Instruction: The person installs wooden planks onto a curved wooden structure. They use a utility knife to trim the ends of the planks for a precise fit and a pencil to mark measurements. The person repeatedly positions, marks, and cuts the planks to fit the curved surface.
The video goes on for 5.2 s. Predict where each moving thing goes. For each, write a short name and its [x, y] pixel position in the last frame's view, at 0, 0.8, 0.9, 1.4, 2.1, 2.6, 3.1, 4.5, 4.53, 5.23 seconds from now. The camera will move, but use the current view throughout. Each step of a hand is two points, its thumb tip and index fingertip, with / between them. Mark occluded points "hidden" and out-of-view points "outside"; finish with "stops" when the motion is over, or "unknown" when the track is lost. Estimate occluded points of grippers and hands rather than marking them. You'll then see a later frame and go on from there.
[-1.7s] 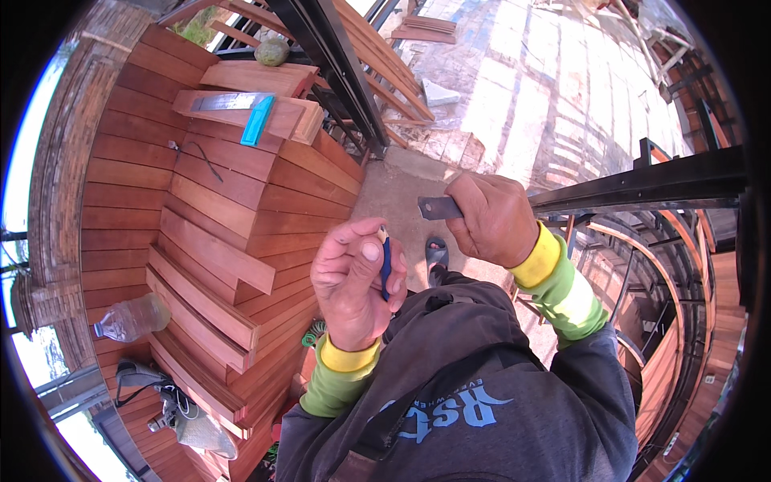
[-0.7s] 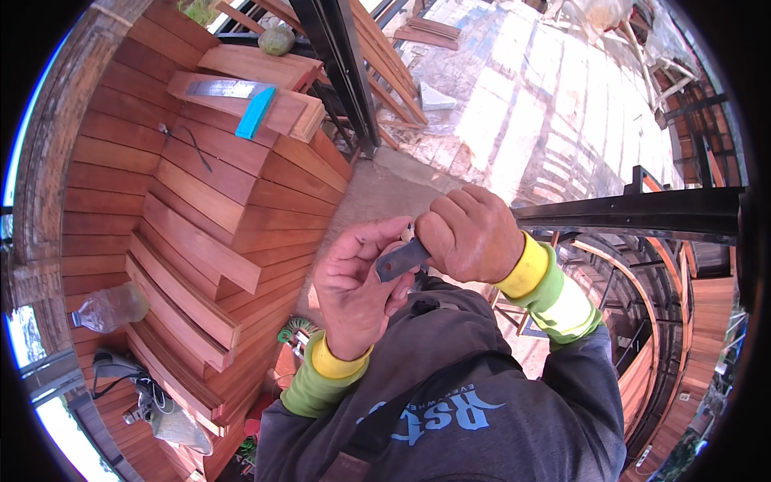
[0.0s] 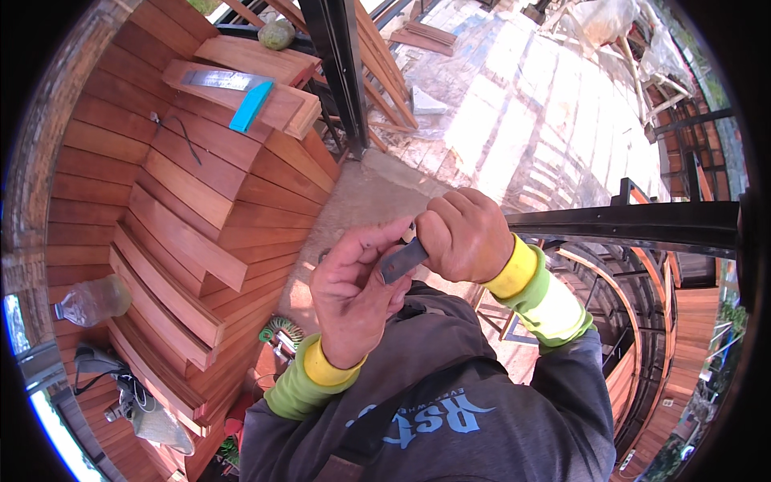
blue carpenter pencil: [410, 234] [407, 241] [408, 248] [406, 257] [398, 247] [391, 242] [395, 243] [366, 263] [365, 264] [371, 282]
flat metal knife blade: [405, 259] [417, 254] [404, 267] [402, 275] [413, 258] [388, 266] [392, 269] [439, 229] [438, 231] [389, 249]
left hand: [403, 263]/[400, 223] [401, 260]/[397, 228] [403, 269]/[398, 234] [399, 277]/[397, 240] [392, 268]/[389, 235] [387, 267]/[384, 229] [392, 271]/[381, 229] [360, 247]/[366, 217] stops
right hand: [429, 233]/[441, 235] [429, 238]/[448, 234] [420, 246]/[441, 244] [415, 246]/[435, 248] [424, 243]/[436, 235] [409, 246]/[424, 241] [412, 237]/[425, 238] [428, 232]/[440, 217] [428, 232]/[439, 217] [403, 241]/[419, 230]

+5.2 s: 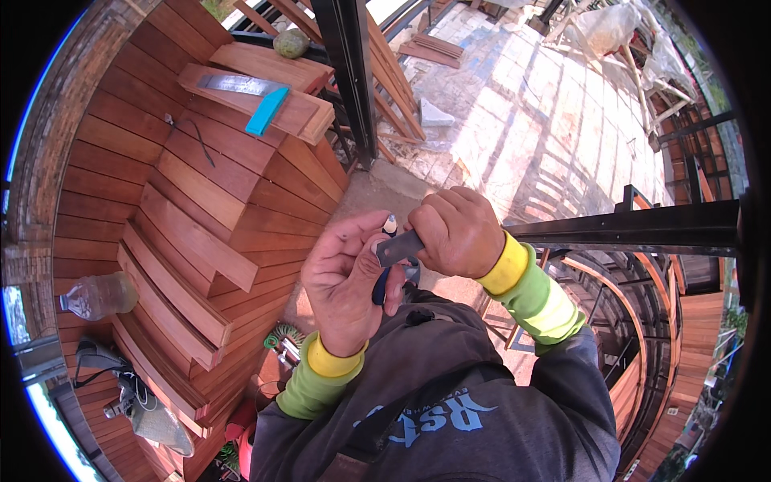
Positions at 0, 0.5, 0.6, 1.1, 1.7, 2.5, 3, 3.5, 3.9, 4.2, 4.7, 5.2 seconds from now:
blue carpenter pencil: [383, 275] [378, 289] [377, 291] [390, 244] [384, 250] [385, 269] [370, 285] [361, 304] [351, 370] [333, 378] [226, 334] [201, 311]
flat metal knife blade: [400, 247] [389, 260] [387, 262] [397, 258] [386, 269] [387, 288] [499, 194] [369, 312] [360, 329] [342, 335] [372, 222] [272, 83]
left hand: [377, 243]/[377, 213] [370, 260]/[380, 224] [370, 260]/[379, 226] [378, 273]/[383, 242] [368, 271]/[376, 236] [374, 292]/[371, 258] [359, 301]/[359, 268] [346, 328]/[351, 286] [326, 343]/[345, 313] [308, 353]/[318, 314] [207, 311]/[212, 300] [184, 294]/[187, 290]
right hand: [413, 240]/[429, 229] [412, 240]/[422, 232] [411, 239]/[422, 233] [421, 201]/[436, 201] [410, 245]/[423, 242] [406, 253]/[417, 253] [471, 200]/[480, 198] [396, 286]/[406, 285] [388, 295]/[399, 301] [371, 297]/[381, 302] [377, 233]/[385, 231] [285, 91]/[285, 81]

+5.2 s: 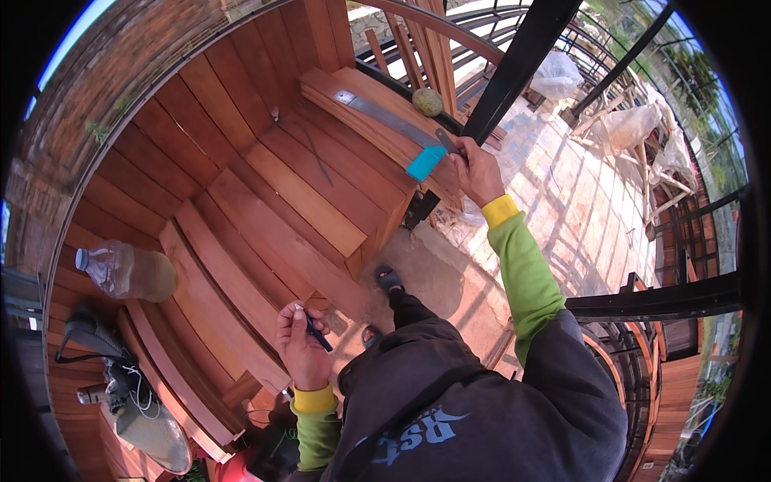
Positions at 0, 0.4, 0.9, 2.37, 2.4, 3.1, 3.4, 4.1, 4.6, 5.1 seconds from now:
blue carpenter pencil: [316, 333] [316, 282] [344, 233] [479, 156] [474, 155] [422, 184] [397, 257] [373, 272] [446, 260] [469, 254]
flat metal knife blade: [449, 143] [409, 119] stops
reddish wooden plank: [283, 241] [283, 241] [283, 241] [283, 241] [283, 241] [283, 241] [283, 241] [300, 239] [364, 189] [392, 200]
reddish wooden plank: [229, 277] [229, 277] [229, 277] [229, 277] [229, 277] [236, 283] [242, 281] [264, 262] [291, 213] [315, 220]
left hand: [296, 310]/[300, 306] [294, 272]/[294, 270] [326, 227]/[318, 223] [345, 262]/[348, 261] [346, 262]/[349, 261] [292, 316]/[249, 316] [293, 303]/[253, 312] [319, 297]/[278, 304] [351, 252]/[315, 259] [377, 298]/[333, 266]
right hand: [455, 155]/[455, 146] [417, 122]/[417, 119] [417, 122]/[411, 114] [469, 152]/[466, 148] [466, 150]/[463, 147] [409, 181]/[403, 177] [384, 257]/[379, 254] [356, 277]/[359, 284] [428, 259]/[431, 268] [453, 253]/[452, 263]

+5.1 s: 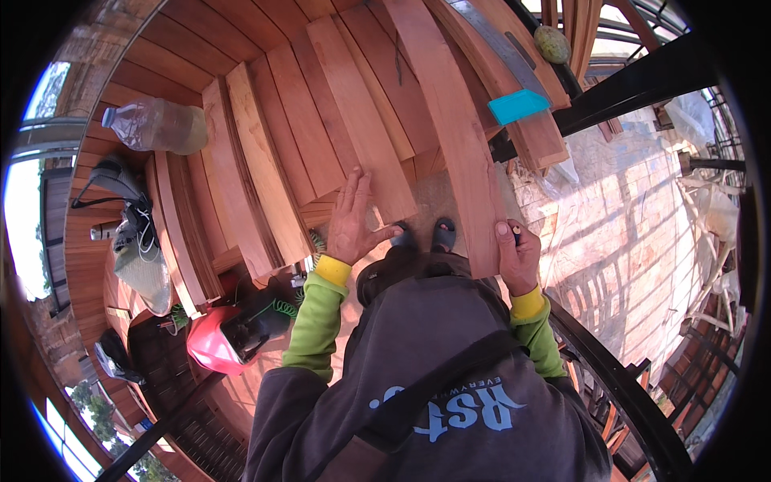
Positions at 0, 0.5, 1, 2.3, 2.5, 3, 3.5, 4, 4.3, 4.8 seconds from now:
blue carpenter pencil: [517, 234] [472, 229] [412, 201] [410, 229] [422, 233] [419, 225] [420, 225] [423, 223] [421, 228] [421, 240]
reddish wooden plank: [458, 127] [408, 137] [354, 130] [360, 126] [363, 125] [362, 124] [363, 123] [352, 111] [348, 128] [345, 131]
left hand: [398, 224]/[365, 170] [392, 209]/[370, 170] [339, 113]/[343, 115] [384, 220]/[376, 163] [385, 219]/[379, 165] unknown
right hand: [499, 222]/[495, 232] [455, 220]/[455, 235] [397, 198]/[401, 212] [395, 221]/[393, 231] [408, 224]/[405, 230] [404, 220]/[405, 214] [402, 219]/[404, 216] [405, 217]/[408, 215] [402, 222]/[407, 217] [403, 233]/[409, 225]

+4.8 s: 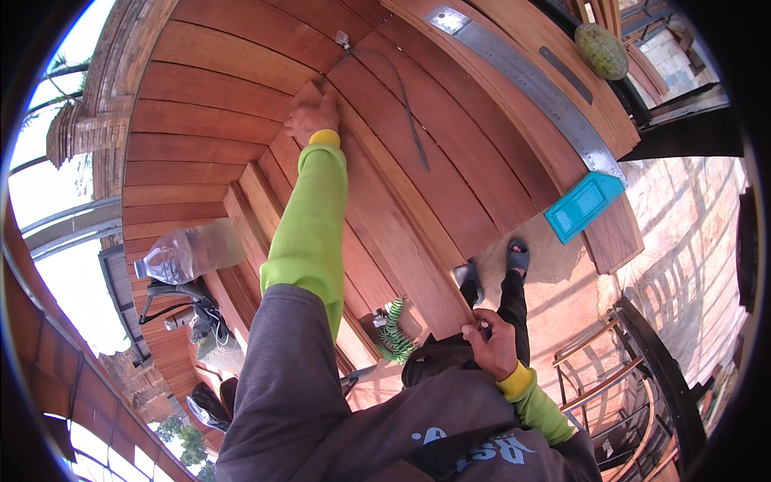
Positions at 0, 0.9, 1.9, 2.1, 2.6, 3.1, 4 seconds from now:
blue carpenter pencil: [484, 330] [492, 331] [480, 276] [388, 167] [342, 100] [361, 115] [350, 130]
reddish wooden plank: [383, 223] [388, 216] [397, 212] [400, 217] [401, 213] [393, 215] [383, 236]
left hand: [332, 95]/[290, 117] [330, 84]/[290, 112] [330, 93]/[304, 118] [326, 93]/[304, 118] [325, 97]/[307, 119] [339, 98]/[304, 119] [334, 103]/[292, 122]
right hand: [464, 327]/[471, 314] [471, 327]/[476, 315] [470, 278]/[468, 261] [393, 172]/[389, 158] [346, 101]/[348, 98] [365, 121]/[368, 114] [355, 142]/[356, 131]

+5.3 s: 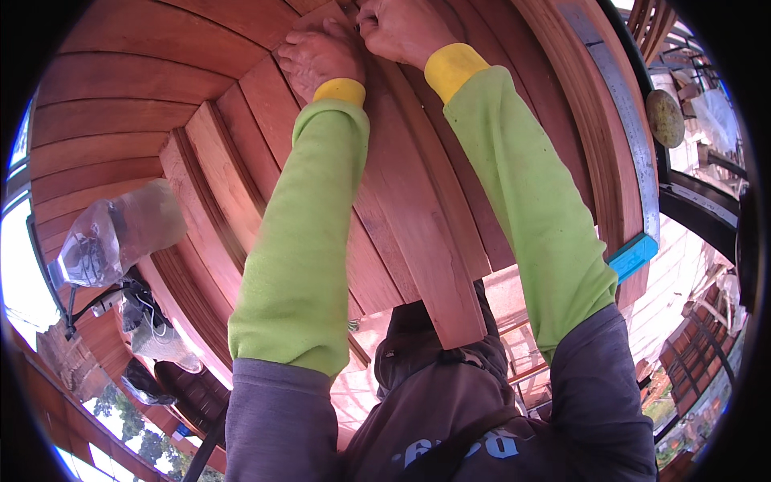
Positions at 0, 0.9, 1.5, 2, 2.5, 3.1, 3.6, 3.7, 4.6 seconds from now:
blue carpenter pencil: [360, 24] [414, 154] [446, 263] [471, 272] [476, 299] [479, 326] [476, 311] [475, 308] [466, 275]
reddish wooden plank: [404, 199] [365, 212] [351, 198] [359, 198] [356, 202] [358, 208] [356, 209] [359, 205] [371, 204]
left hand: [334, 20]/[294, 43] [290, 19]/[251, 39] [282, 12]/[251, 33] [296, 4]/[266, 23] [296, 4]/[266, 21] [292, 4]/[262, 22] [292, 3]/[257, 22] [290, 6]/[254, 23] [302, 14]/[265, 35]
right hand: [368, 27]/[372, 29] [444, 218]/[442, 203] [470, 291]/[462, 269] [486, 292]/[484, 275] [470, 290]/[472, 268] [495, 352]/[491, 327] [450, 237]/[446, 215] [464, 270]/[462, 249] [479, 300]/[475, 273]

